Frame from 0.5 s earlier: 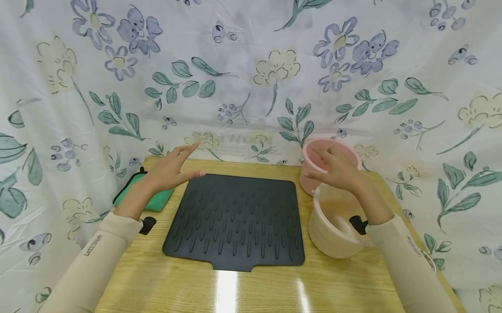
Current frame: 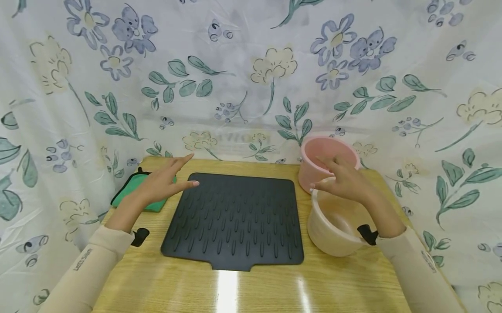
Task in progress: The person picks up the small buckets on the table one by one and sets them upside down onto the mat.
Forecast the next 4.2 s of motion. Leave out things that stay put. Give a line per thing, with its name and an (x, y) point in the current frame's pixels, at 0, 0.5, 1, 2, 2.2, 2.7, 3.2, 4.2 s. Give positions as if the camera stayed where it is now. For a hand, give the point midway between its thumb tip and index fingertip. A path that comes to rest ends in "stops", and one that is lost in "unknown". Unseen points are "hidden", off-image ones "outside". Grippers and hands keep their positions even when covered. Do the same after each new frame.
left hand: (189, 168) (186, 174) (182, 189) (168, 213) (165, 216) (164, 226) (163, 231) (165, 235)
right hand: (309, 171) (315, 175) (322, 184) (348, 198) (357, 198) (374, 201) (381, 208) unknown

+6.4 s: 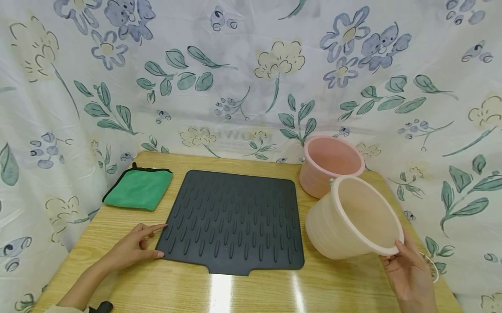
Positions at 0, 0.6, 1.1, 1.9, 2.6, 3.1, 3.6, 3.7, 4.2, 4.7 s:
cream plastic bucket: (354, 218) (340, 213) (330, 210) (318, 209) (305, 209) (303, 210) (295, 211) (293, 211) (288, 212) (282, 213)
right hand: (391, 230) (381, 225) (370, 222) (357, 221) (343, 222) (340, 222) (333, 223) (332, 223) (326, 223) (321, 225)

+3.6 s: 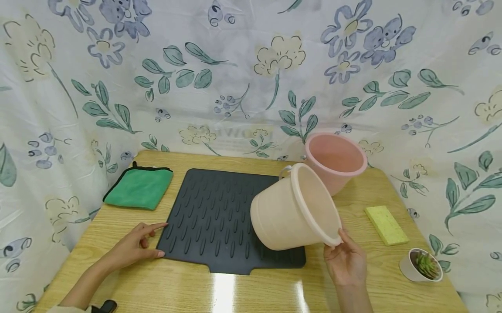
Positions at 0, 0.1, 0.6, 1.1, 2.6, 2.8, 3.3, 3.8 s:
cream plastic bucket: (296, 210) (294, 210) (289, 211) (283, 212) (267, 211) (263, 211) (259, 210) (254, 211)
left hand: (160, 237) (160, 237) (160, 238) (160, 237) (162, 229) (168, 224) (183, 209) (196, 194)
right hand: (334, 222) (333, 222) (328, 222) (322, 225) (306, 223) (302, 223) (300, 226) (293, 226)

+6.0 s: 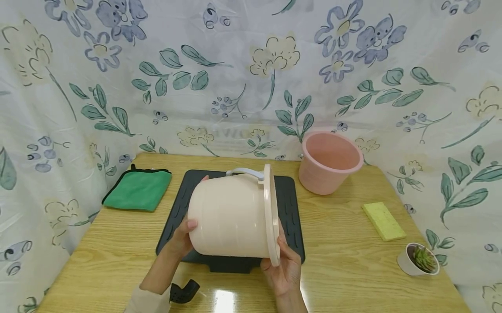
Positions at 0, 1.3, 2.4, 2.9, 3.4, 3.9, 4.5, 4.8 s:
cream plastic bucket: (234, 215) (216, 201) (188, 202) (182, 207) (181, 209) (183, 208) (188, 208) (188, 208)
left hand: (199, 197) (189, 204) (172, 209) (168, 214) (170, 218) (172, 215) (180, 209) (182, 204)
right hand: (271, 225) (271, 226) (292, 218) (302, 212) (317, 202) (323, 198) (330, 193) (332, 192)

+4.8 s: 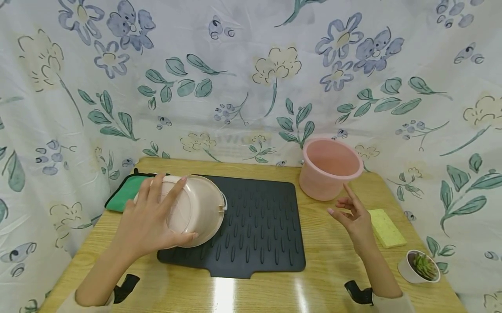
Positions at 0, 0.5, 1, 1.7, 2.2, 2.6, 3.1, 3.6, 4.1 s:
left hand: (186, 207) (194, 203) (199, 199) (204, 193) (208, 189) unknown
right hand: (333, 197) (334, 195) (336, 193) (341, 187) (346, 182) (349, 179) (349, 175) (353, 176) (353, 173)

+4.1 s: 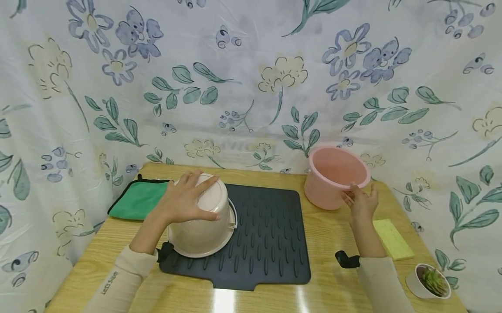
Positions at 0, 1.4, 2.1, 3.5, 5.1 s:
pink plastic bucket: (336, 177) (338, 184) (338, 184) (333, 194) hidden
right hand: (360, 182) (363, 191) (365, 196) (361, 205) unknown

